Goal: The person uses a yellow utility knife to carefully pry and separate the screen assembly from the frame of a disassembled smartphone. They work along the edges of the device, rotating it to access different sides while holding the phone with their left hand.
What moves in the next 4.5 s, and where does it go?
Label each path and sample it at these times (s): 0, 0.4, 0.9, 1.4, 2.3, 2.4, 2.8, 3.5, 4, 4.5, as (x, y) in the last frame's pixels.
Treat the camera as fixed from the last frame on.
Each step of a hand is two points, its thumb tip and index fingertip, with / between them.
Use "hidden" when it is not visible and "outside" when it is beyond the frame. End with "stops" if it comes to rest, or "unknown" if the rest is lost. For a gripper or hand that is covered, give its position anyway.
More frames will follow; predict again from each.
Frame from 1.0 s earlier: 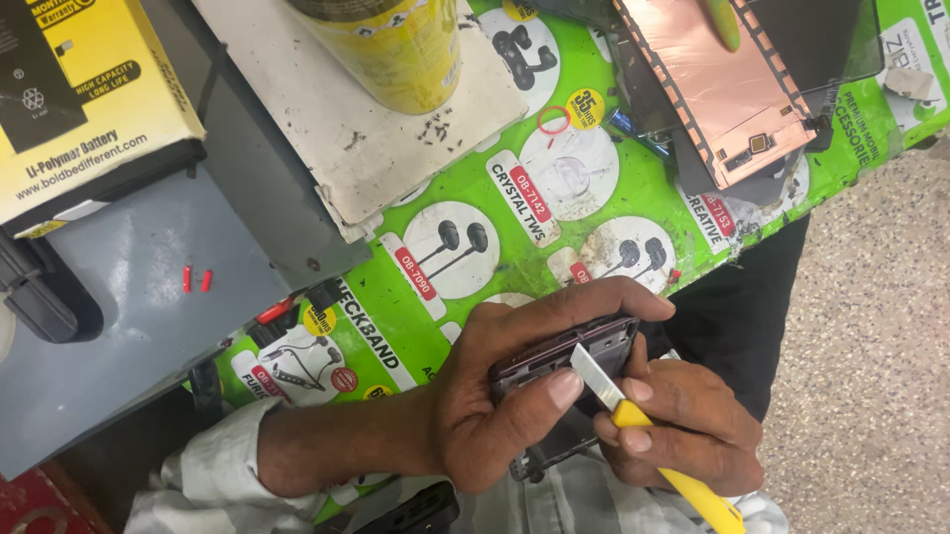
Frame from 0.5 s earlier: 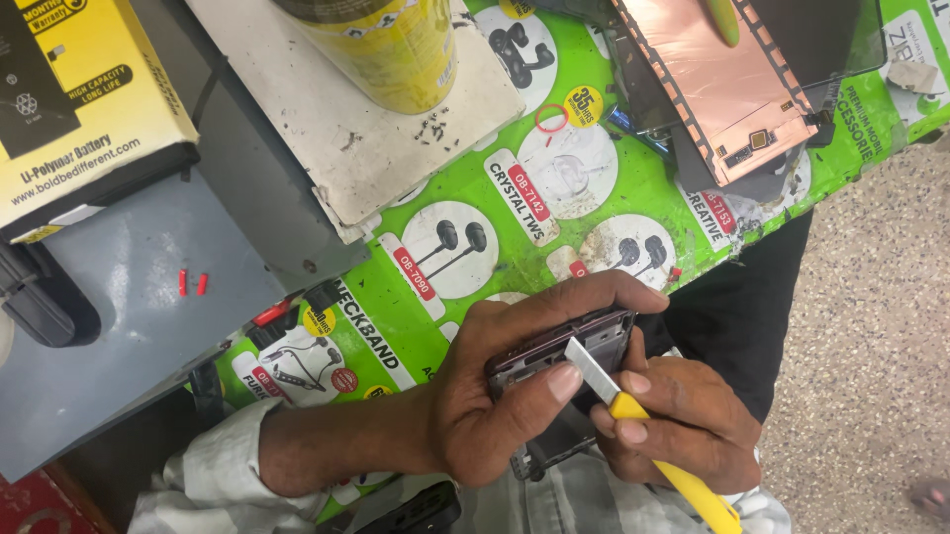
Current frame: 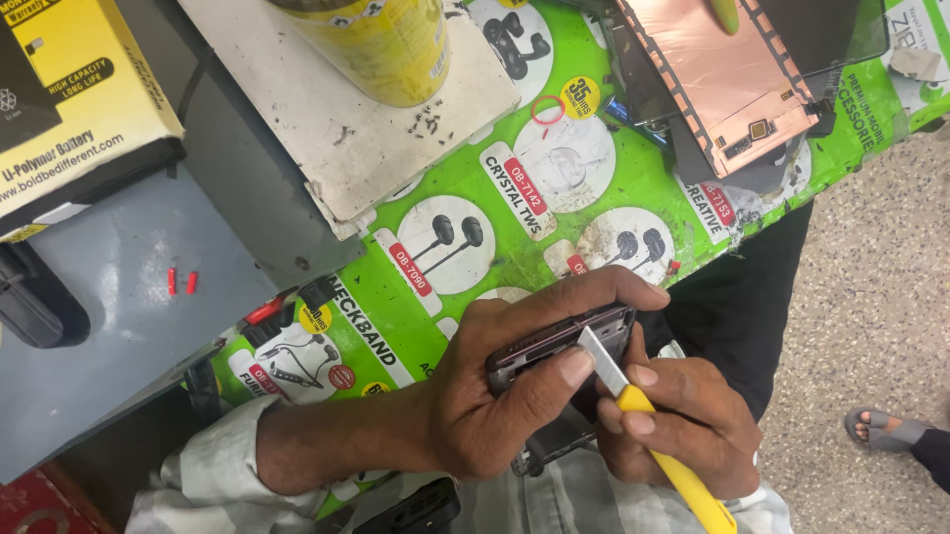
yellow utility knife: (656, 436) (662, 433) (658, 436) (649, 437) (660, 431) (663, 429) (663, 431) (660, 430) (671, 420) (638, 242)
disassembled smartphone frame: (561, 389) (563, 389) (560, 391) (559, 392) (557, 387) (556, 386) (558, 388) (563, 388) (559, 381) (542, 376)
left hand: (574, 356)/(640, 294) (593, 349)/(642, 305) (574, 369)/(640, 295) (567, 372)/(633, 307) (596, 345)/(635, 311) (600, 344)/(636, 310) (586, 358)/(634, 305) (589, 357)/(636, 304) (602, 347)/(635, 288) (480, 268)/(607, 224)
right hand: (601, 396)/(637, 415) (616, 395)/(648, 411) (601, 396)/(641, 414) (592, 403)/(632, 419) (615, 382)/(652, 408) (621, 381)/(656, 405) (611, 390)/(648, 408) (607, 380)/(644, 403) (625, 372)/(659, 388) (649, 202)/(657, 172)

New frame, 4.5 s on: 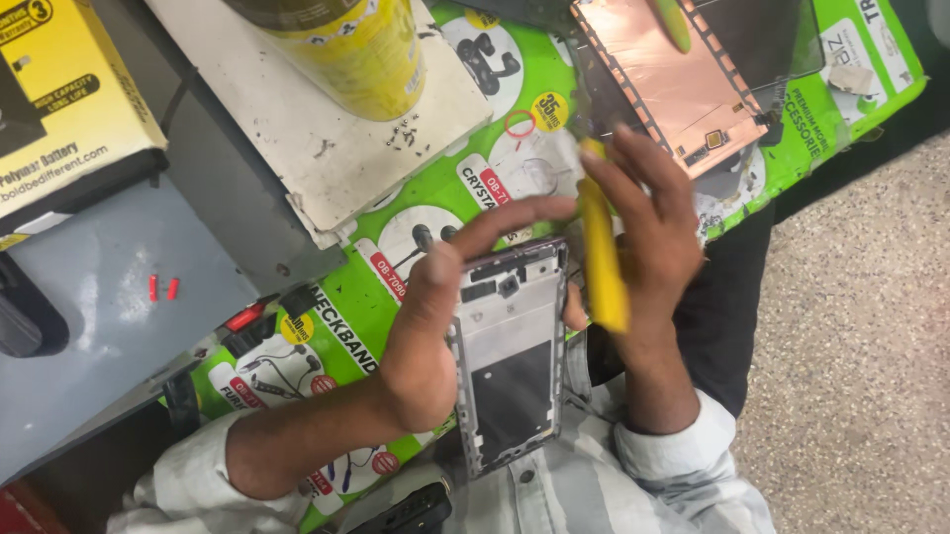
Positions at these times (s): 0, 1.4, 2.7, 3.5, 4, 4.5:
yellow utility knife: (598, 230) (535, 180) stops
disassembled smartphone frame: (509, 353) (526, 379) (540, 374) (542, 382) stops
left hand: (443, 250)/(567, 213) (471, 240)/(589, 235) (520, 270)/(609, 251) (534, 283)/(600, 251) (530, 281)/(602, 252) (535, 277)/(583, 236)
right hand: (611, 196)/(614, 165) (600, 290)/(594, 268) (588, 322)/(596, 299) (567, 333)/(604, 313) (579, 332)/(603, 314) (654, 319)/(625, 290)

